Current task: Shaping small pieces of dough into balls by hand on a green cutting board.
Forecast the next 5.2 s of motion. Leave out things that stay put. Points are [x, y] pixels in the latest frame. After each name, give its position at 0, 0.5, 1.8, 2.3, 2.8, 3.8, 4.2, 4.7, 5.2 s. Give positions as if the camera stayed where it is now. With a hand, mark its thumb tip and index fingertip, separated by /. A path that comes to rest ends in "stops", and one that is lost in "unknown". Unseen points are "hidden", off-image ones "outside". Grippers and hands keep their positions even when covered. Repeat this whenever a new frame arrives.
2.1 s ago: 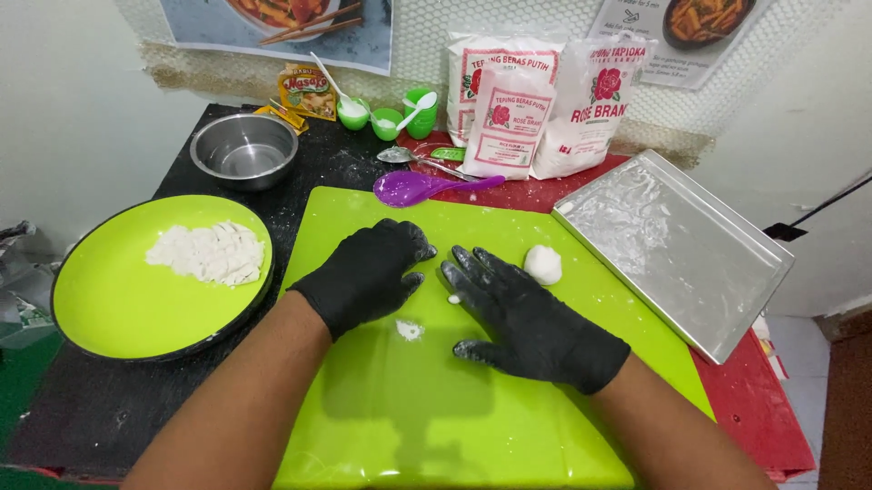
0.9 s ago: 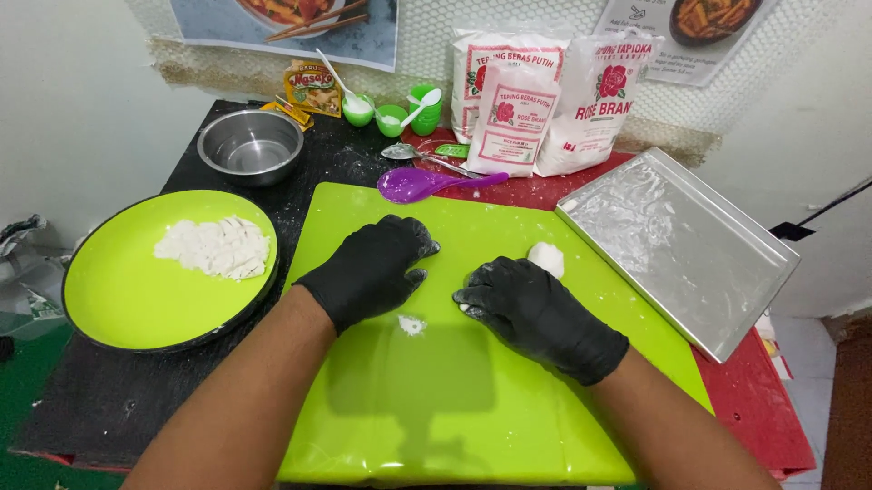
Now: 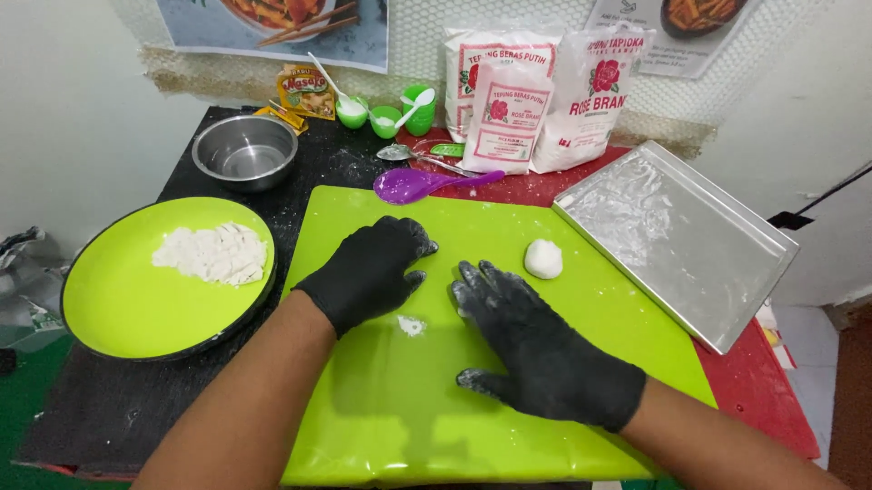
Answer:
small white dough stick: hidden hidden hidden [457, 310] [468, 329] [466, 322] [442, 281] [470, 323] [447, 291]
right hand: [462, 377]/[457, 289] [457, 386]/[455, 292] [497, 428]/[483, 331] [450, 363]/[442, 279] [474, 396]/[462, 307] [474, 389]/[466, 301] [435, 320]/[427, 241] [497, 421]/[480, 327] [443, 340]/[435, 260]

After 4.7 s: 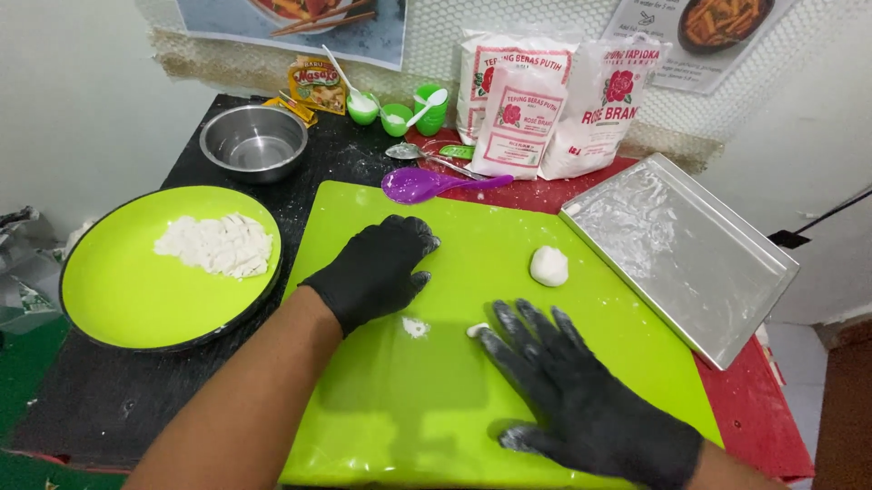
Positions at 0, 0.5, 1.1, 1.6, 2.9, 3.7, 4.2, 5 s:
small white dough stick: [477, 331] [453, 297] [478, 337] [449, 295] [477, 334] hidden hidden [579, 205]
right hand: [499, 431]/[487, 336] [447, 346]/[442, 265] [487, 410]/[479, 317] [450, 355]/[442, 273] [504, 417]/[486, 334] [515, 304]/[504, 297] [594, 183]/[599, 167] [594, 196]/[598, 185]

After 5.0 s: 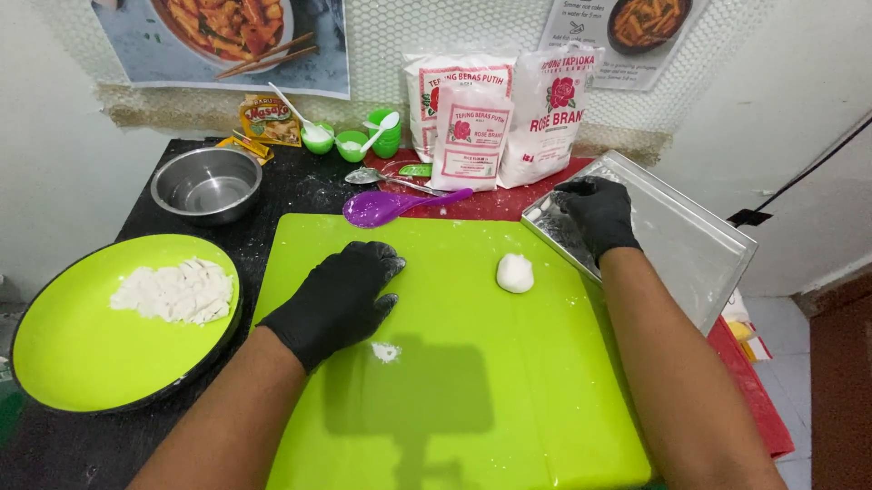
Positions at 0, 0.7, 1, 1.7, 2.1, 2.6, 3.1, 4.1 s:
large white dough ball: [515, 272] [515, 272] [515, 272] [515, 272] [515, 272] [515, 272] [515, 272] [493, 274]
right hand: [554, 199]/[557, 188] [551, 202]/[557, 194] [552, 200]/[558, 193] [555, 204]/[557, 194] [553, 201]/[557, 192] [553, 201]/[559, 192] [530, 227]/[521, 200] [492, 286]/[477, 267]

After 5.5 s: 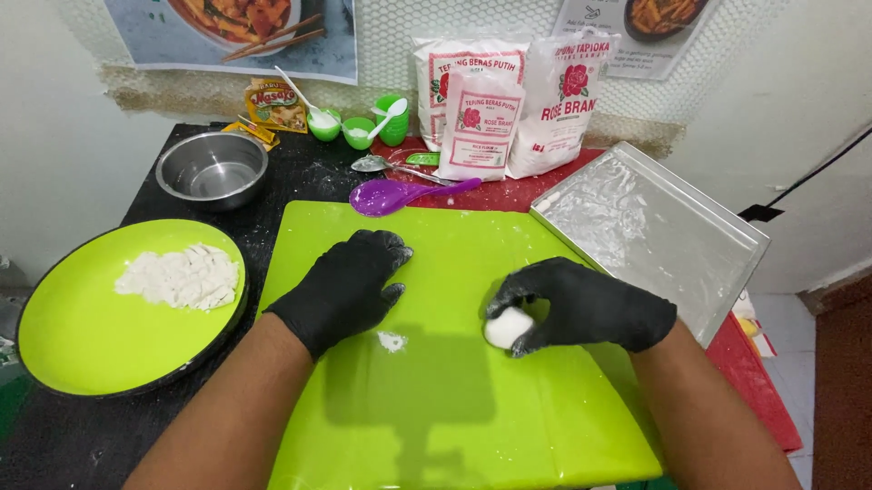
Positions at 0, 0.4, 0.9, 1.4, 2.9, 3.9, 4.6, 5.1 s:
large white dough ball: [508, 327] [487, 273] [500, 292] [498, 267] [493, 307] [470, 305] [483, 318] [463, 274]
left hand: [402, 285]/[405, 252] [404, 285]/[406, 250] [404, 285]/[406, 251] [404, 285]/[407, 251] [407, 283]/[409, 250] [504, 306]/[499, 305] [505, 332]/[505, 305] [476, 283]/[475, 264]
right hand: [500, 341]/[488, 308] [483, 298]/[480, 265] [492, 306]/[487, 285] [506, 278]/[498, 262] [488, 320]/[473, 286] [441, 341]/[452, 268] [458, 303]/[449, 264] [459, 317]/[467, 265]

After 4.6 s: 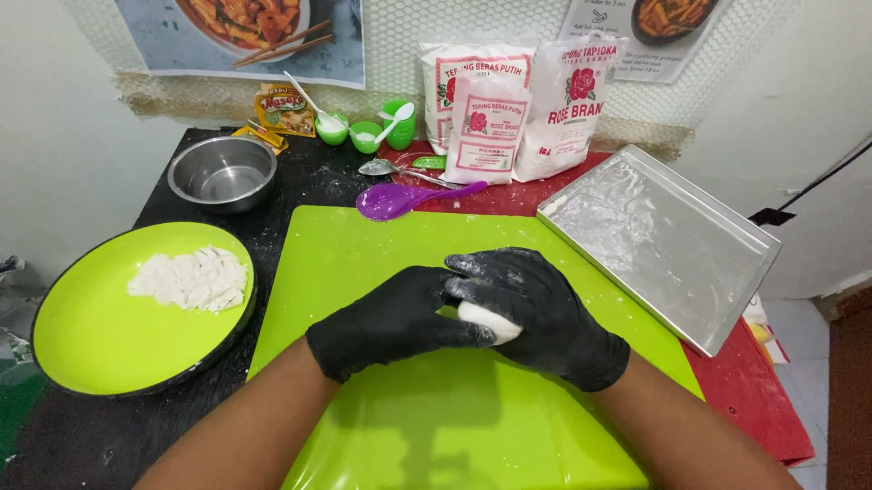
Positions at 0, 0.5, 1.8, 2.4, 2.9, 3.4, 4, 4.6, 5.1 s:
large white dough ball: [489, 321] [469, 277] [453, 278] [434, 240] [460, 274] [464, 277] [468, 271] [458, 267] [450, 243]
small white dough piece: hidden hidden [491, 283] [495, 283] [483, 310] stops
left hand: [510, 335]/[511, 308] [482, 286]/[481, 267] [471, 284]/[474, 268] [451, 236]/[449, 225] [460, 273]/[463, 234] [467, 262]/[473, 231] [480, 287]/[477, 250] [465, 277]/[471, 257] [463, 256]/[455, 225]
right hand: [464, 306]/[455, 268] [465, 321]/[473, 268] [486, 294]/[487, 270] [486, 298]/[483, 264] [479, 287]/[490, 245] [479, 301]/[478, 270] [480, 287]/[484, 255] [495, 274]/[495, 246] [492, 283]/[489, 265]

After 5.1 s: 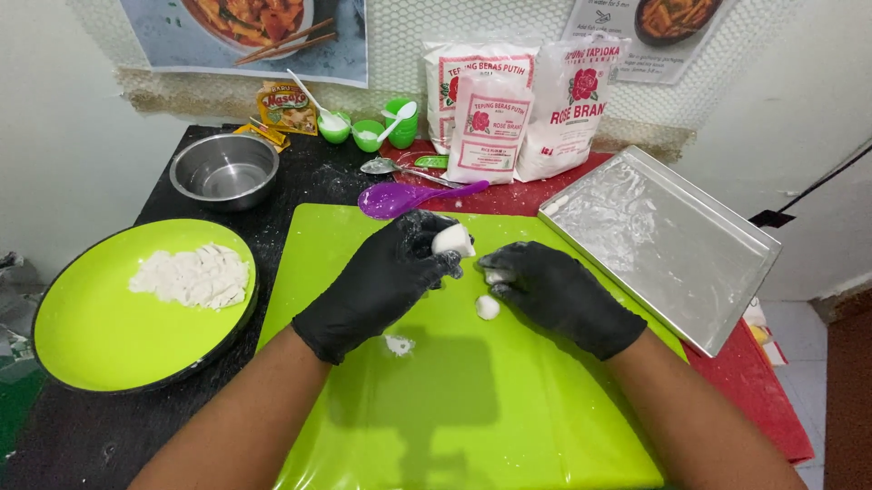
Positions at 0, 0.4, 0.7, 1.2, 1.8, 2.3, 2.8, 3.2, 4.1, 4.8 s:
large white dough ball: [454, 242] [469, 265] [475, 270] [478, 279] [457, 246] [468, 263] [480, 284] [483, 286] [480, 270] [484, 276]
small white dough piece: hidden hidden hidden hidden [538, 242] [536, 290] [536, 290] [536, 290] [536, 290] hidden
left hand: [466, 255]/[458, 225] [475, 273]/[470, 238] [487, 287]/[483, 255] [483, 283]/[481, 267] [466, 247]/[467, 236] [473, 270]/[473, 247] [482, 300]/[482, 289] [480, 287]/[482, 282] [481, 285]/[475, 261] [481, 283]/[480, 269]
right hand: [495, 283]/[491, 265] [475, 301]/[487, 235] [479, 294]/[483, 255] [476, 296]/[479, 265] [526, 252]/[528, 225] [513, 271]/[519, 220] [478, 299]/[485, 270] [481, 298]/[484, 266] [482, 285]/[486, 252] [493, 281]/[488, 258]

